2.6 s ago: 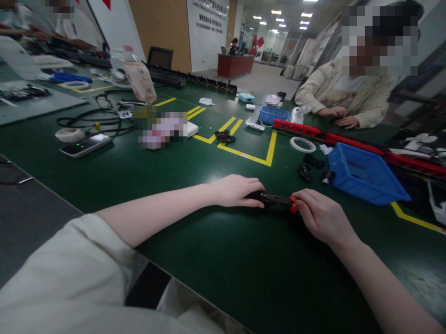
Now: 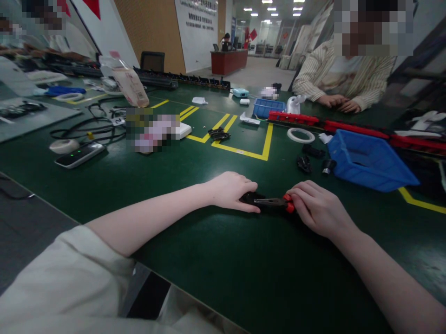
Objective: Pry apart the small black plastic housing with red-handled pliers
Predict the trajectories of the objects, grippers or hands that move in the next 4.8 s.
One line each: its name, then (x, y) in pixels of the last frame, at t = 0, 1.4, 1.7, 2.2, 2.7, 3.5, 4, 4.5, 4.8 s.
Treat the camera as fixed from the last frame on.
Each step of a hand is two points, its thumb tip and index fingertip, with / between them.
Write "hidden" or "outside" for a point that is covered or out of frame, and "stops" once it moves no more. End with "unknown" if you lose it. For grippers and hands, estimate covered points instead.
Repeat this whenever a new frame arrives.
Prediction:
right hand: (291, 198)/(286, 200) (292, 197)/(286, 199) (293, 196)/(287, 198) (291, 196)/(287, 201) (292, 197)/(287, 200) (291, 199)/(287, 201) (287, 201)/(283, 200) (285, 204)/(284, 196) (281, 212)/(286, 195)

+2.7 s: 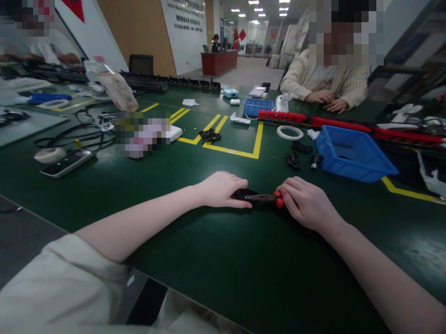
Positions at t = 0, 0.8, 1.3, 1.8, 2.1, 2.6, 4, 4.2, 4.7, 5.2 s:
right hand: (282, 194)/(278, 197) (281, 195)/(278, 197) (277, 197)/(274, 197) (275, 201)/(275, 193) (272, 209)/(276, 191) (273, 203)/(280, 190) stops

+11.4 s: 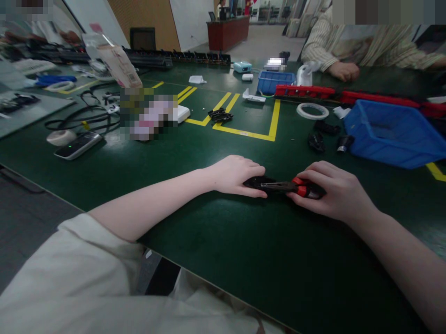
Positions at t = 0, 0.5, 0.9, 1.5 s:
right hand: (291, 194)/(298, 183) (299, 183)/(297, 184) stops

